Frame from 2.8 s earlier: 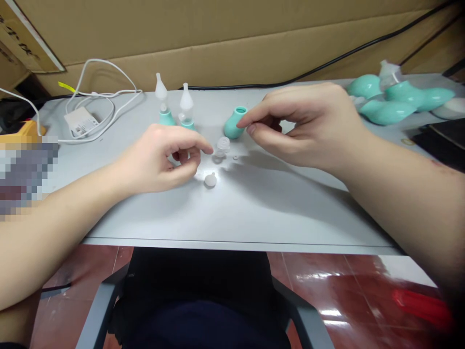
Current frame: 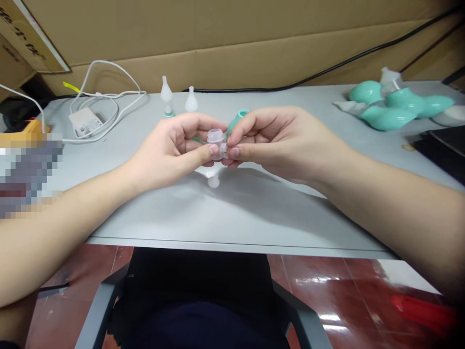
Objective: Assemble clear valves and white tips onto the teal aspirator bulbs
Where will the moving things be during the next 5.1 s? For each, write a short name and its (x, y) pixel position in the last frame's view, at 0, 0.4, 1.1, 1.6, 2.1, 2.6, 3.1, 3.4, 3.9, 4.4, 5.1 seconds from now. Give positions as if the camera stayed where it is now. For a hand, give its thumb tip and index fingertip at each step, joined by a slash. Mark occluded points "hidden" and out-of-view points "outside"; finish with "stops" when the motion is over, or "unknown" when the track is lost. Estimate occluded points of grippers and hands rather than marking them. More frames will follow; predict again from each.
clear plastic valve housing: (216, 142) (218, 142) (216, 140) (216, 143) (217, 149) (219, 150) (219, 152) (219, 155) (218, 162) stops
left hand: (235, 154)/(227, 134) (237, 154)/(227, 139) (236, 145)/(227, 129) (235, 156)/(230, 137) (234, 162)/(228, 143) (231, 163)/(224, 149) (231, 166)/(226, 154) (228, 170)/(227, 159) (218, 176)/(225, 170) (221, 177)/(224, 169) (222, 176)/(226, 167)
right hand: (217, 161)/(230, 149) (218, 147)/(232, 136) (216, 150)/(225, 145) (214, 154)/(226, 146) (214, 168)/(231, 155) (210, 167)/(230, 155) (209, 171)/(230, 158) (210, 177)/(230, 163) (213, 174)/(229, 175) stops

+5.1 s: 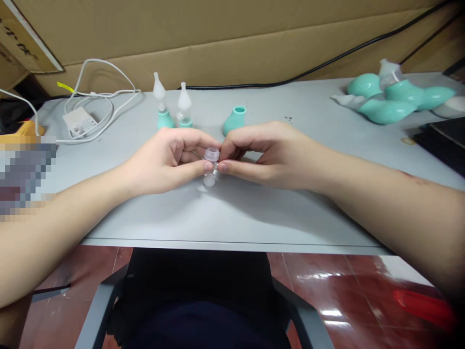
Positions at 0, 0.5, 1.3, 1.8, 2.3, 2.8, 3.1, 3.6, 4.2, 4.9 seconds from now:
right hand: (205, 174)/(225, 172) (211, 170)/(224, 171) (213, 170)/(226, 174) (215, 169)/(224, 174) (210, 172)/(225, 173) (213, 170)/(226, 173) (212, 171)/(224, 173) (208, 173)/(225, 172) (213, 170)/(223, 172) (217, 172)/(226, 177)

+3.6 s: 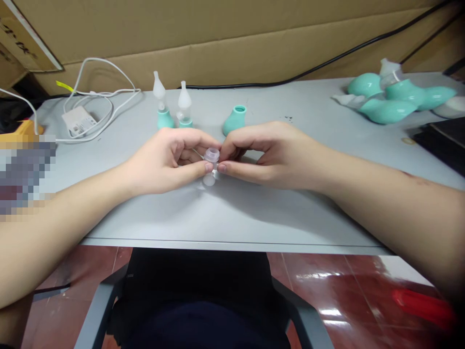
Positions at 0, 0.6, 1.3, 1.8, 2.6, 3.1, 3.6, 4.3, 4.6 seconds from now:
right hand: (208, 173)/(225, 172) (213, 169)/(224, 172) (217, 171)/(226, 177) (217, 171)/(228, 177) (217, 172)/(229, 177) (216, 170)/(223, 176) (214, 165)/(220, 168) (213, 167)/(220, 169) (217, 163)/(217, 167)

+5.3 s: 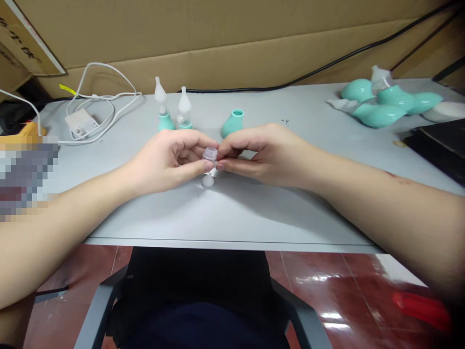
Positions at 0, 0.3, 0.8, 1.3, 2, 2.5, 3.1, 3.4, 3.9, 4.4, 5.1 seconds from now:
right hand: (214, 164)/(215, 168) (218, 162)/(216, 168) (211, 167)/(216, 169) (217, 165)/(217, 170) (219, 166)/(216, 171) (218, 167)/(215, 172) (216, 167)/(219, 172) (217, 167)/(219, 173) (218, 167)/(220, 173) (217, 166)/(221, 174) (219, 166)/(225, 174)

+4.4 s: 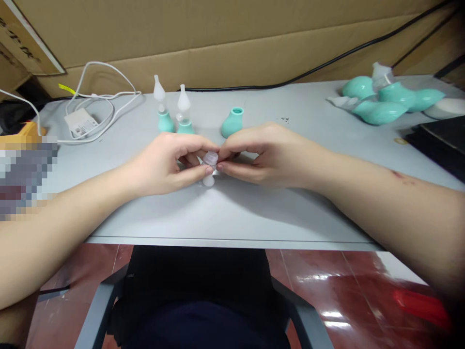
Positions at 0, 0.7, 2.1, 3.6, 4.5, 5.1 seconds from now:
left hand: (206, 170)/(222, 165) (207, 170)/(221, 166) (207, 176)/(219, 172) stops

